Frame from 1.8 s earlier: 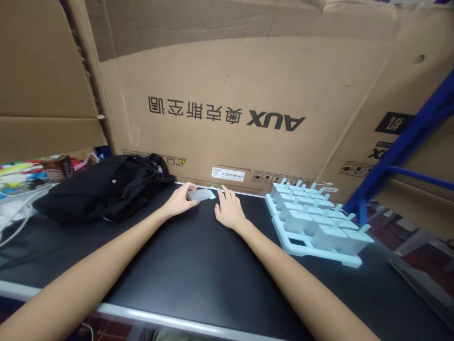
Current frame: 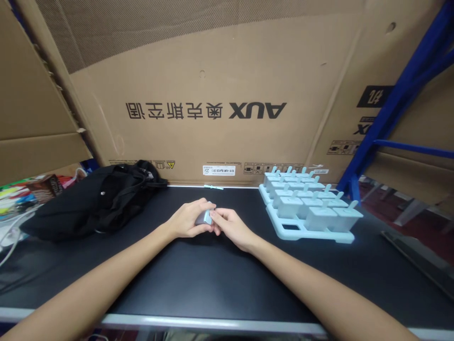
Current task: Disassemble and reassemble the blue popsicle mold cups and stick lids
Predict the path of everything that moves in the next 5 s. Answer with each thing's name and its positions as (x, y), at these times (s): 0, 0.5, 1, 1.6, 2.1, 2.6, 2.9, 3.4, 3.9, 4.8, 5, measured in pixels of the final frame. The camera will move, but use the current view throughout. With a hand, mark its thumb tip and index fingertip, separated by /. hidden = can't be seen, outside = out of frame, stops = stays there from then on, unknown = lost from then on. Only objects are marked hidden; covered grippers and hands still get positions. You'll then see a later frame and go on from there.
translucent popsicle cup: (201, 219) (203, 215) (205, 222) (218, 224) (225, 205) (224, 205) (223, 205) (231, 208) (241, 216) (293, 215) (293, 218)
blue slotted cup lid: (208, 218) (210, 214) (213, 219) (226, 221) (230, 198) (228, 199) (227, 199) (232, 199) (238, 203) (296, 206) (295, 210)
blue popsicle stick: (214, 188) (214, 188) (213, 188) (250, 207) (238, 210) (226, 214) (239, 177) (233, 185) (243, 197) (303, 199) (302, 204)
left hand: (210, 227)/(214, 206) (212, 220)/(215, 211) (215, 230)/(216, 217) (227, 231)/(230, 221) (231, 199)/(232, 196) unknown
right hand: (209, 210)/(212, 227) (220, 201)/(214, 208) (215, 193)/(215, 191) (243, 212)/(240, 207) (246, 179)/(241, 179) (234, 220)/(229, 215) (239, 187)/(238, 182) (233, 197)/(230, 191) (245, 214)/(238, 203) (293, 213)/(296, 208) (294, 216)/(295, 209)

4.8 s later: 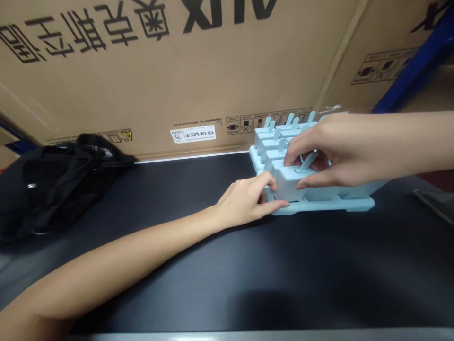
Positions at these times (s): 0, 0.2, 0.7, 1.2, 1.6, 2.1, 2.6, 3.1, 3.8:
translucent popsicle cup: (289, 187) (289, 190) (285, 196) (241, 207) (152, 188) (221, 168) hidden hidden hidden
blue slotted cup lid: (296, 172) (294, 178) (289, 182) (242, 193) (149, 177) (220, 156) hidden hidden hidden
blue popsicle stick: (308, 162) (306, 169) (301, 171) (241, 182) (143, 168) (218, 147) hidden hidden hidden
blue popsicle mold tray: (321, 189) (321, 189) (321, 189) (275, 204) (178, 181) (240, 160) (293, 143) (301, 136) (301, 136)
blue popsicle mold tray: (282, 140) (282, 140) (282, 140) (282, 140) (293, 148) (323, 193) (329, 183) stops
translucent popsicle cup: hidden hidden hidden (325, 147) (321, 149) (372, 187) (377, 183) (416, 175) (228, 150)
blue slotted cup lid: hidden hidden hidden (329, 135) (326, 137) (380, 176) (385, 169) (440, 159) (210, 168)
blue popsicle stick: hidden hidden hidden hidden (335, 125) (399, 164) (401, 157) outside (192, 158)
translucent popsicle cup: hidden hidden hidden hidden (297, 152) (343, 198) (344, 190) (352, 187) (352, 187)
blue slotted cup lid: hidden hidden hidden hidden (299, 141) (345, 183) (347, 175) (358, 172) (358, 172)
blue popsicle stick: hidden hidden hidden hidden hidden (353, 172) (355, 163) (367, 160) (367, 160)
translucent popsicle cup: hidden hidden hidden hidden (272, 155) (306, 209) (308, 195) (314, 192) (314, 192)
blue slotted cup lid: hidden hidden hidden hidden (274, 144) (311, 193) (311, 180) (319, 178) (319, 178)
blue popsicle stick: hidden hidden hidden hidden hidden (313, 182) (314, 170) (323, 165) (323, 165)
translucent popsicle cup: hidden hidden hidden hidden hidden (355, 171) (365, 164) (375, 164) (375, 164)
blue slotted cup lid: hidden hidden hidden hidden hidden (359, 162) (369, 157) (380, 156) (380, 156)
blue popsicle stick: hidden hidden hidden hidden hidden (366, 151) (376, 146) (387, 144) (387, 144)
popsicle cup with blue stick lid: hidden hidden hidden hidden hidden (322, 177) (329, 168) (337, 163) hidden
left hand: (288, 207)/(274, 193) (285, 206)/(275, 184) (281, 209)/(284, 182) (227, 217)/(229, 191) (147, 197)/(140, 173) (215, 187)/(212, 156) (260, 175)/(264, 157) (272, 185)/(265, 179) (186, 145)/(189, 148)
right hand: (289, 184)/(295, 175) (291, 188)/(294, 176) (284, 176)/(293, 173) (379, 116)/(398, 96) (304, 154)/(315, 152) (348, 194)/(370, 195) (350, 187)/(377, 192) (376, 178)/(408, 189) (237, 155)/(236, 147)

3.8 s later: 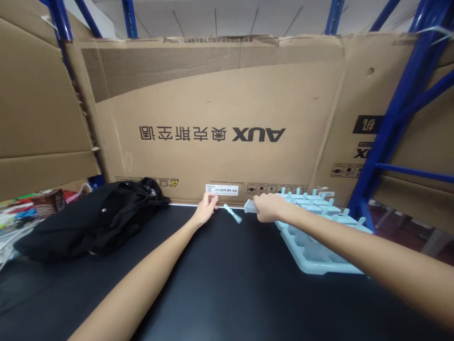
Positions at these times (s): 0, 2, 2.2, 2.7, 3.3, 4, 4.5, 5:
translucent popsicle cup: (251, 207) hidden (200, 210) (202, 206) (197, 206) stops
blue slotted cup lid: (237, 218) hidden (223, 216) stops
translucent popsicle cup: (347, 250) (347, 250) (347, 250) (347, 250) (345, 252) (388, 238) (251, 220) (242, 211)
blue slotted cup lid: (348, 239) (348, 239) (348, 239) (348, 239) (345, 238) (388, 221) (245, 219) (241, 219)
blue popsicle stick: (351, 230) (351, 230) (351, 230) (351, 230) (346, 229) (390, 208) (239, 216) (235, 214)
left hand: (217, 197)/(218, 199) (206, 200)/(204, 203) (198, 198)/(196, 202) (202, 204)/(200, 205) (232, 218)/(233, 217) (229, 217)/(230, 215) (221, 212)/(226, 208) (220, 212)/(224, 211)

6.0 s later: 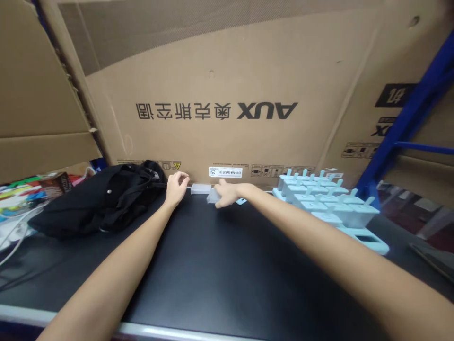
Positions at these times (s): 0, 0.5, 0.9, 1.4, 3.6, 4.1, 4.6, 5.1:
translucent popsicle cup: (214, 196) (201, 196) (201, 194) (196, 197) stops
translucent popsicle cup: (326, 229) (326, 229) (326, 229) (323, 229) hidden (246, 187) (245, 191) (236, 192)
left hand: (188, 178)/(190, 179) (200, 191)/(201, 189) (199, 190)/(200, 188) (199, 192)/(200, 188) (196, 189)/(198, 189) (218, 193)/(217, 192) (221, 197)/(221, 196) (220, 198)/(220, 198)
right hand: (217, 207)/(218, 194) (278, 200)/(275, 191) (333, 218)/(335, 222) (308, 228)/(335, 241) unknown

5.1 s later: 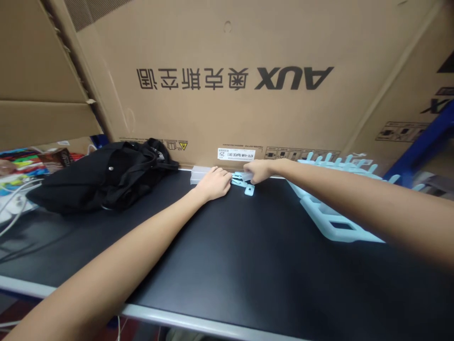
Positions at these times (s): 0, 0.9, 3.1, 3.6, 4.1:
translucent popsicle cup: (248, 175) hidden (282, 175) stops
left hand: (229, 181)/(229, 182) (246, 192)/(245, 192) (254, 189)/(254, 181) (253, 186)/(248, 179) (248, 185)/(260, 173)

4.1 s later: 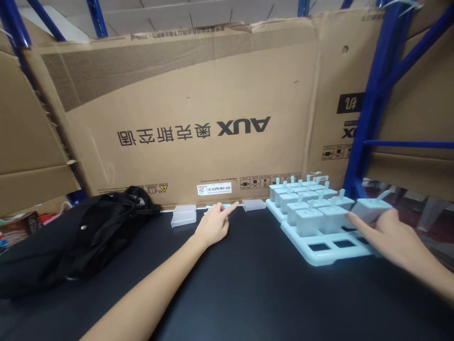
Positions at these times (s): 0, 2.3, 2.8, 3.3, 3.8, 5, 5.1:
translucent popsicle cup: hidden (239, 186) (262, 210) (251, 214) (259, 212) stops
left hand: (227, 218)/(236, 204) (228, 219)/(228, 214) (239, 221)/(228, 200) (237, 219)/(232, 205) (250, 217)/(252, 206) (249, 218)/(246, 219) (249, 216)/(249, 218)

